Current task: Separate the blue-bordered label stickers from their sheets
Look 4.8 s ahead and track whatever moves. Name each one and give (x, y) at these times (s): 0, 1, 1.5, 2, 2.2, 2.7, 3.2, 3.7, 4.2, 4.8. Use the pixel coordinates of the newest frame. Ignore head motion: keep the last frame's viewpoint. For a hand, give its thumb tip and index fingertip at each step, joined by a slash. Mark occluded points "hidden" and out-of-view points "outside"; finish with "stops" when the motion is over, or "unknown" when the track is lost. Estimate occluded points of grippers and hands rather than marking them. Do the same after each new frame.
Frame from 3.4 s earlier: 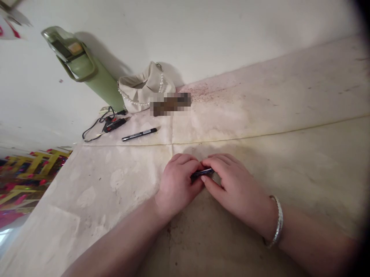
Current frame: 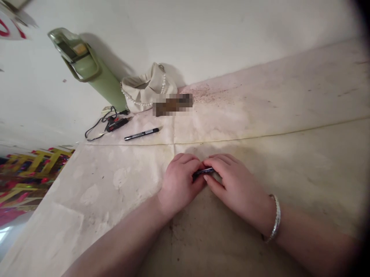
stack of blue-bordered label sticker sheets: (203, 172) (204, 169) (204, 171) (208, 167) (208, 167) (206, 165) (202, 165) (202, 162) (198, 168) (198, 169)
left hand: (202, 176)/(206, 172) (200, 172)/(205, 169) (200, 175)/(205, 169) (196, 168)/(204, 168) (196, 170)/(205, 168) (193, 162)/(199, 155) (198, 168)/(201, 166) (193, 164)/(201, 157) (203, 171)/(198, 143) (179, 157)/(189, 145)
right hand: (208, 175)/(201, 169) (210, 173)/(202, 165) (210, 175)/(200, 166) (223, 153)/(212, 172) (206, 169)/(209, 176) (208, 167)/(204, 166) (220, 157)/(216, 147) (212, 177)/(208, 154) (208, 179)/(205, 156) (209, 176)/(207, 154)

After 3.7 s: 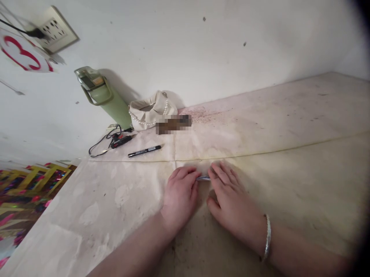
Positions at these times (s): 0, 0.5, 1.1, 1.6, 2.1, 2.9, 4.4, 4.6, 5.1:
stack of blue-bordered label sticker sheets: (203, 178) (200, 184) (200, 185) (200, 185) (201, 184) (201, 186) stops
left hand: (194, 180)/(202, 174) (204, 188)/(198, 161) (183, 174)/(190, 162) (212, 199)/(212, 176) (193, 177)/(197, 171) (201, 187)/(201, 184) (202, 190)/(204, 184) (201, 192)/(204, 186) (199, 190)/(203, 190)
right hand: (213, 193)/(208, 171) (210, 195)/(206, 173) (210, 192)/(207, 170) (215, 185)/(207, 166) (214, 182)/(209, 166) (213, 183)/(206, 176) (212, 184)/(205, 181) (211, 184)/(205, 181) (212, 184)/(205, 177)

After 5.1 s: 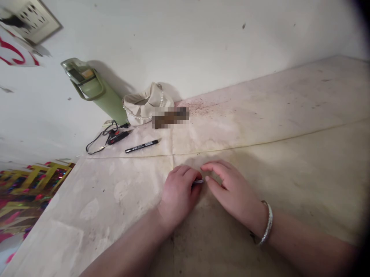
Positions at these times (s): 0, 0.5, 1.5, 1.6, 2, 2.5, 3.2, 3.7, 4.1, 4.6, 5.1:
stack of blue-bordered label sticker sheets: (197, 182) (184, 167) (195, 178) (194, 177) (198, 184) (198, 184) (198, 175) (200, 173) (202, 177) (199, 176) (199, 178)
left hand: (196, 183)/(200, 183) (186, 169)/(189, 164) (200, 177)/(208, 170) (199, 177)/(207, 168) (199, 179)/(204, 172) (198, 174)/(195, 165) (203, 180)/(204, 169) (193, 170)/(190, 170) (199, 178)/(202, 169) (196, 180)/(202, 174) (200, 180)/(204, 177)
right hand: (209, 176)/(202, 170) (211, 176)/(202, 170) (211, 175)/(203, 170) (211, 174)/(204, 168) (210, 175)/(203, 167) (201, 191)/(198, 182) (207, 180)/(206, 183) (205, 174)/(202, 165) (206, 181)/(197, 173) (208, 175)/(202, 167) (209, 175)/(202, 171)

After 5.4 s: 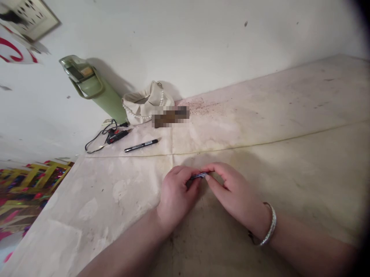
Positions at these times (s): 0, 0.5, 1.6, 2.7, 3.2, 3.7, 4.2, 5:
right hand: (208, 175)/(201, 172) (209, 175)/(202, 170) (200, 191)/(197, 168) (205, 183)/(198, 179) (204, 184)/(195, 170) (204, 183)/(197, 162) (204, 185)/(195, 168) (205, 185)/(196, 169)

